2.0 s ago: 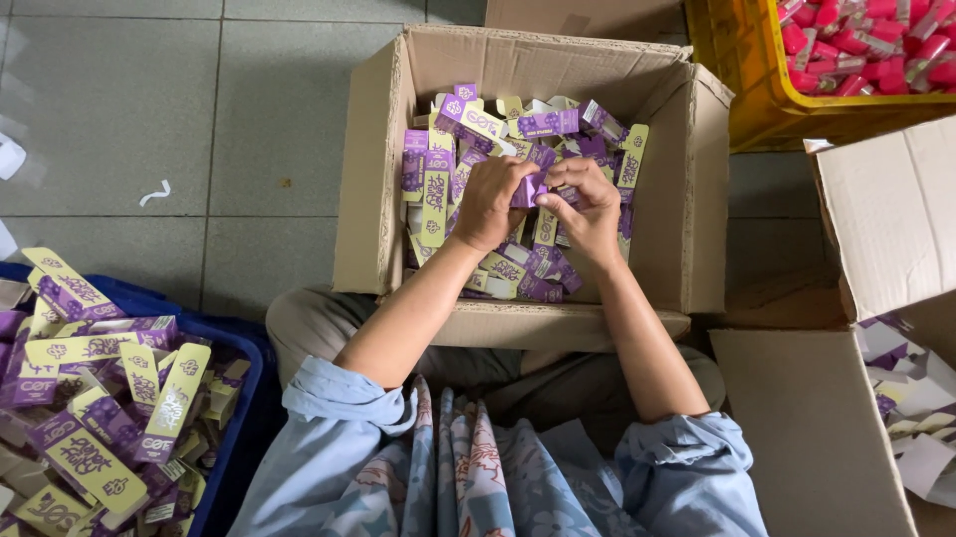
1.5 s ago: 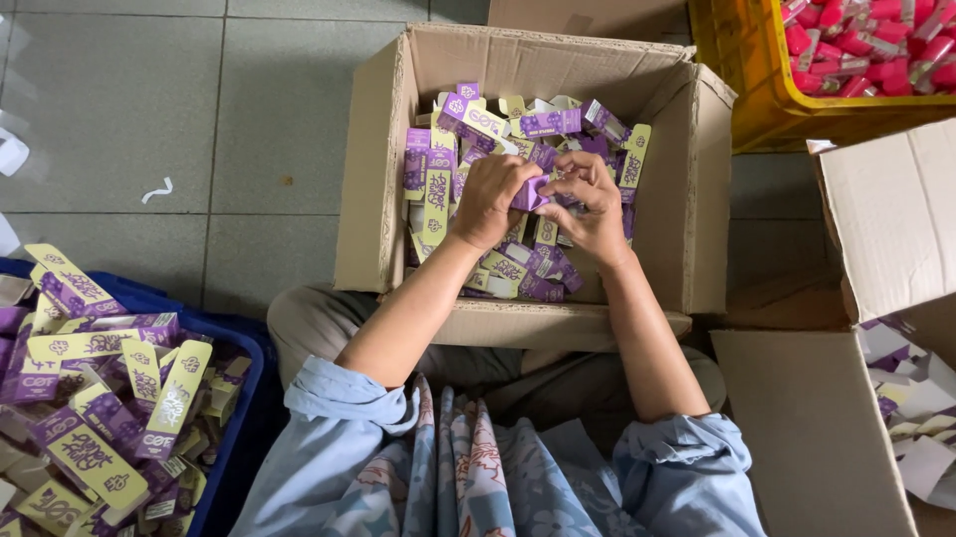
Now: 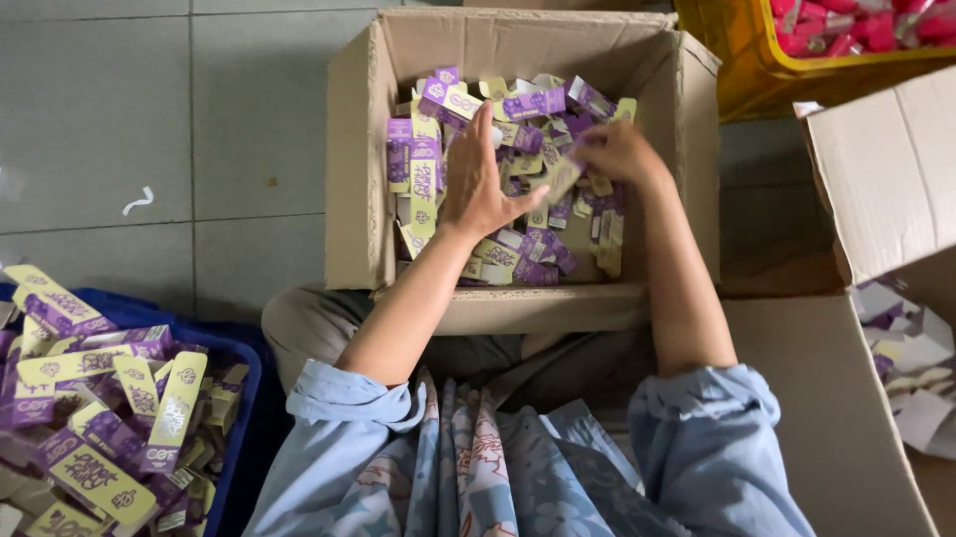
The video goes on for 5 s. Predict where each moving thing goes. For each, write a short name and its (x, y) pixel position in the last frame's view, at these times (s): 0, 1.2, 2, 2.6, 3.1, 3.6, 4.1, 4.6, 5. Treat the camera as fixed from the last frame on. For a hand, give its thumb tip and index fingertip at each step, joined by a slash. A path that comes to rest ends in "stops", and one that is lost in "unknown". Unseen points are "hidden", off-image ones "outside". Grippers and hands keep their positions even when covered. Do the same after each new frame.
purple and yellow small carton: (562, 176) (526, 178) (523, 186) (527, 172) (527, 156) (524, 155) (524, 178) stops
left hand: (554, 181)/(494, 97) (542, 149)/(548, 148) (540, 195)/(531, 200) (549, 189)/(517, 202) (548, 188)/(524, 144) (531, 181)/(519, 134) (537, 197)/(527, 119) (531, 207)/(524, 131) (535, 195)/(536, 135)
right hand: (576, 158)/(576, 148) (535, 182)/(536, 184) (550, 180)/(549, 185) (542, 178)/(546, 151) (524, 169)/(537, 122) (531, 152)/(544, 126) (537, 157)/(546, 155) (534, 167)/(542, 151) (530, 171)/(538, 166)

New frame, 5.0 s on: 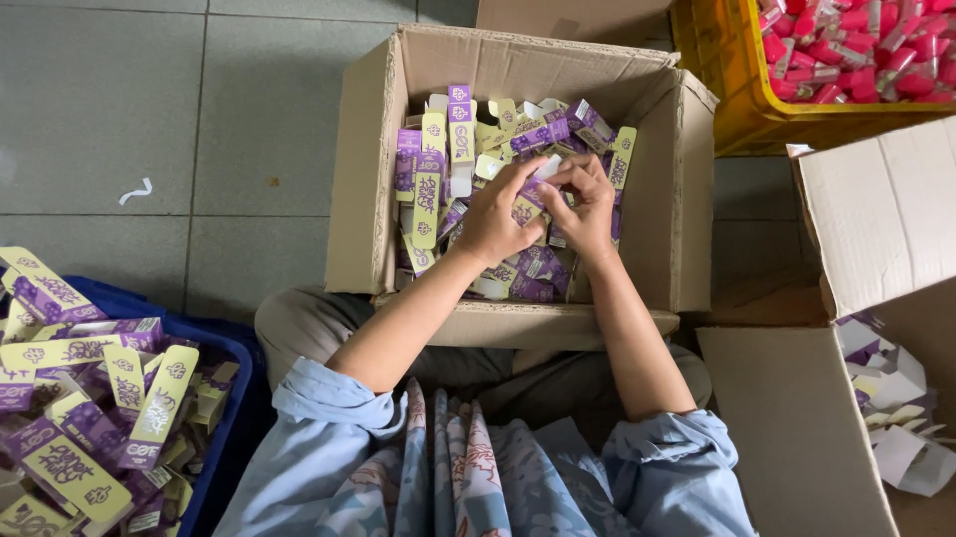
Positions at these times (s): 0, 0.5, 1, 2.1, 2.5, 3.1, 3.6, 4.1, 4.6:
purple and yellow small carton: (530, 194) (539, 180) (535, 171) (537, 203) (534, 207) (531, 218) (534, 220) (536, 230) (538, 231)
left hand: (541, 210)/(546, 153) (543, 188)/(542, 158) (530, 177)/(527, 135) (549, 221)/(546, 175) (542, 210)/(535, 204) (546, 219)/(527, 217) (552, 226)/(534, 221) (555, 239)/(531, 233) (560, 244)/(534, 232)
right hand: (538, 187)/(545, 183) (568, 169)/(576, 146) (536, 179)/(561, 138) (555, 181)/(553, 187) (552, 219)/(557, 224) (545, 232)/(549, 217) (545, 225)/(546, 233) (543, 244)/(546, 223) (541, 244)/(545, 235)

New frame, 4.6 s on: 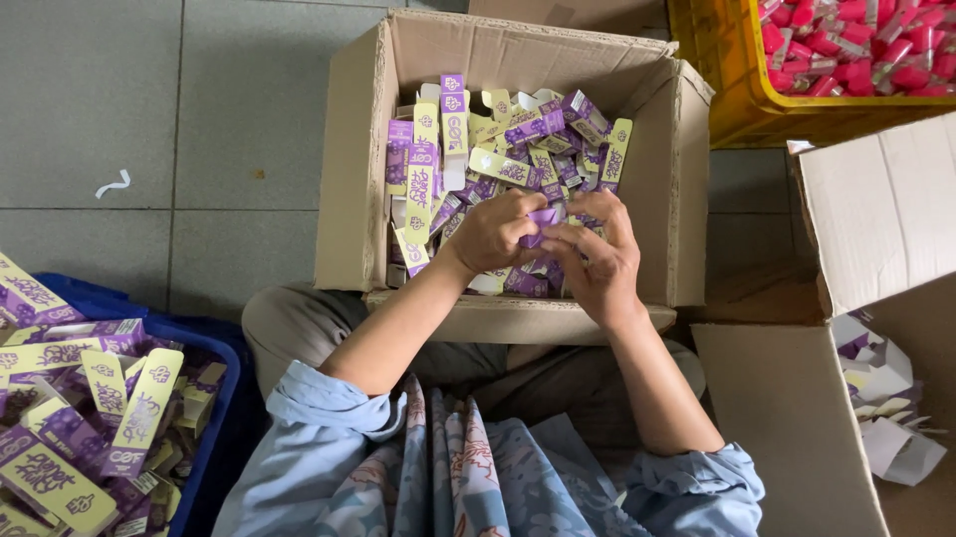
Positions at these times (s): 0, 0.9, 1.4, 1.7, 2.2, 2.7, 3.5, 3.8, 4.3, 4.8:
purple and yellow small carton: (538, 227) (545, 228) (529, 205) (508, 194) (506, 177) (568, 171) (555, 194) (566, 196) (567, 161) (472, 125)
left hand: (559, 240)/(533, 227) (553, 243)/(539, 236) (554, 219)/(532, 207) (474, 146)/(498, 163) (459, 152)/(493, 163) (528, 166)/(522, 154) (557, 217)/(552, 198) (560, 222)/(556, 204) (536, 158)/(525, 155) (506, 141)/(489, 109)
right hand: (541, 241)/(546, 231) (544, 249)/(550, 242) (568, 223)/(567, 191) (542, 222)/(538, 207) (515, 244)/(505, 236) (580, 199)/(580, 196) (583, 189)/(579, 222) (594, 191)/(570, 219) (603, 180)/(554, 158) (580, 245)/(580, 240)

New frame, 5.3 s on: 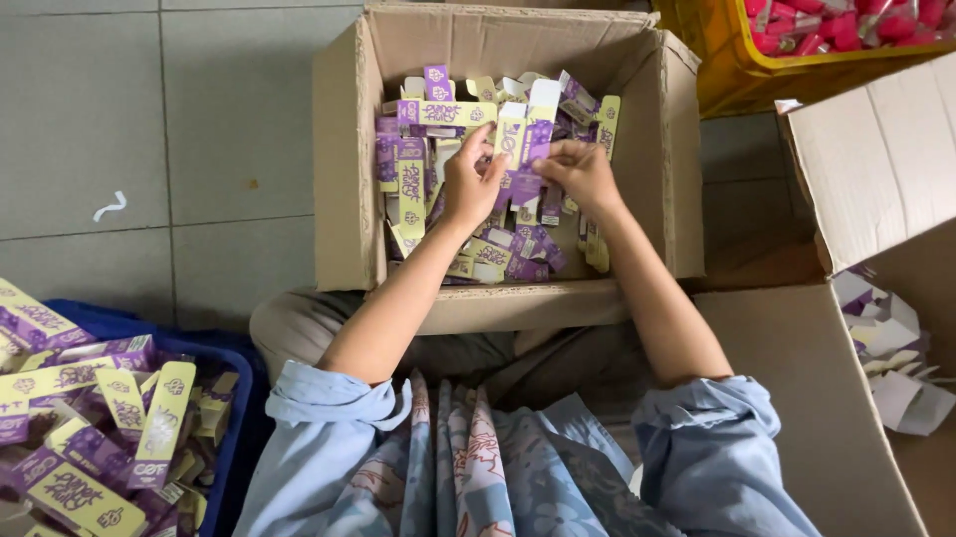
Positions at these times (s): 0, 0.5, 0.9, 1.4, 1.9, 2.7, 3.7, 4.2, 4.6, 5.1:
purple and yellow small carton: (523, 146) (507, 150) (512, 158) (502, 170) (535, 157) (520, 166) (530, 173) stops
left hand: (508, 150)/(491, 121) (536, 167)/(507, 149) (529, 159)/(503, 184) (494, 150)/(497, 167) (552, 184)/(528, 125) (519, 160)/(514, 128) (529, 183)/(533, 139) (533, 176)/(536, 130) (531, 175)/(535, 140) (530, 177)/(529, 146)
right hand: (534, 167)/(540, 155) (536, 170)/(536, 140) (534, 159)/(536, 140) (551, 168)/(515, 149) (521, 170)/(531, 159) (520, 175)/(537, 133) (537, 181)/(536, 156) (545, 176)/(559, 140) (544, 168)/(544, 140) (540, 169)/(541, 157)

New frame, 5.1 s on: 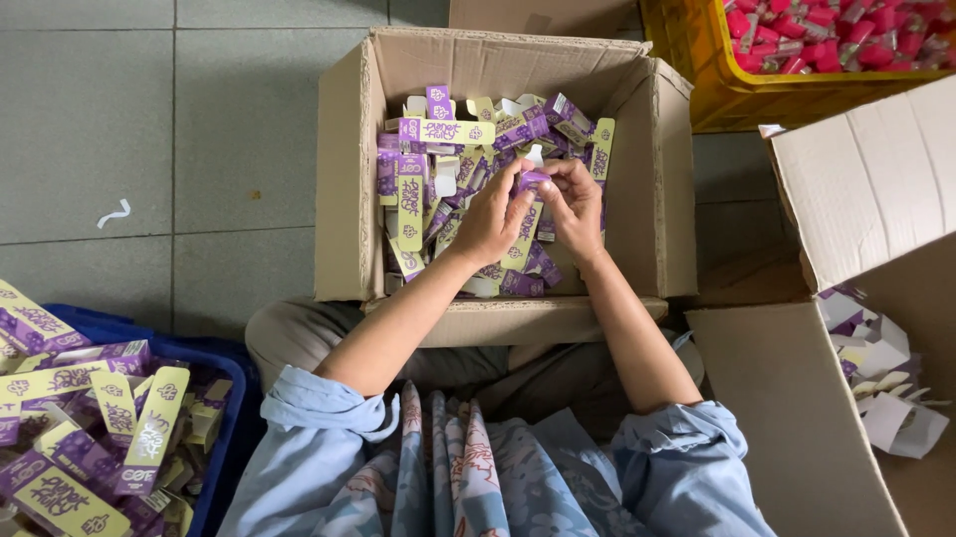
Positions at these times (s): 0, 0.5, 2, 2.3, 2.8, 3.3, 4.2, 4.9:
purple and yellow small carton: (529, 194) (529, 191) (533, 194) (534, 194) (523, 193) (520, 194) (467, 189) (465, 195)
left hand: (531, 191)/(530, 161) (545, 207)/(537, 166) (522, 204)/(535, 157) (520, 205)/(533, 156) (523, 204)/(533, 152) (523, 197)/(533, 152) (474, 154)/(493, 168) (473, 164)/(484, 167)
right hand: (541, 183)/(542, 172) (542, 181)/(552, 140) (539, 186)/(540, 180) (545, 183)/(536, 176) (542, 185)/(539, 173) (545, 194)/(528, 177) (526, 183)/(521, 173) (495, 222)/(501, 221)

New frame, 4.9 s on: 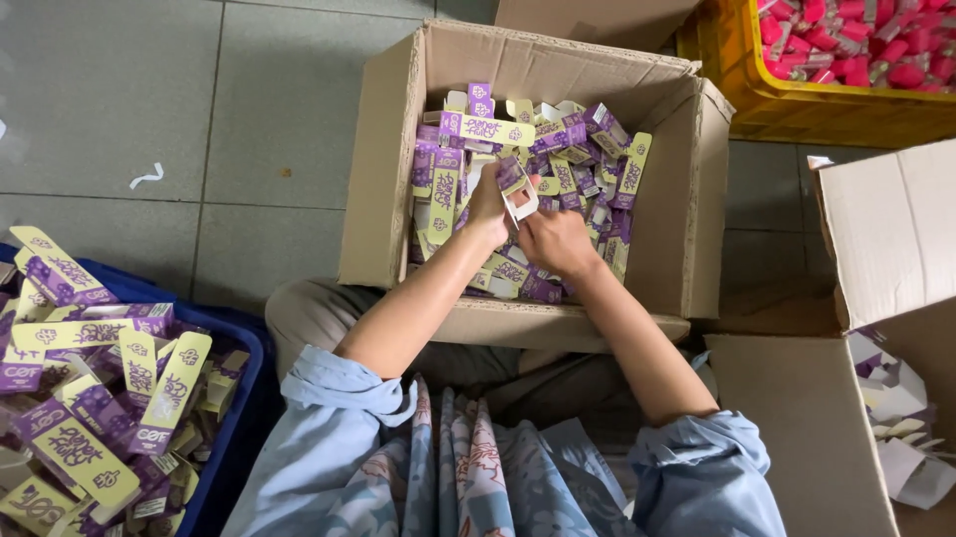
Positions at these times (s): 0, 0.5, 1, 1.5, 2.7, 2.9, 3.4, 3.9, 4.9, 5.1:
purple and yellow small carton: (515, 189) (541, 192) (538, 195) (560, 201) (448, 143) stops
left hand: (506, 164)/(515, 168) (510, 159)/(528, 167) (518, 166)/(530, 174) (519, 165)/(525, 174) (483, 139)/(462, 109) (482, 142)/(465, 117) (487, 142)/(472, 119) (496, 147)/(491, 131) (503, 152)/(496, 137) (505, 152)/(498, 138)
right hand: (524, 223)/(529, 223) (513, 219)/(525, 217) (515, 214)/(528, 205) (522, 204)/(532, 216) (608, 236)/(611, 225) (603, 232)/(599, 234) (601, 248)/(603, 242) (600, 249)/(593, 253) (601, 235)/(599, 225) (607, 215)/(611, 214)

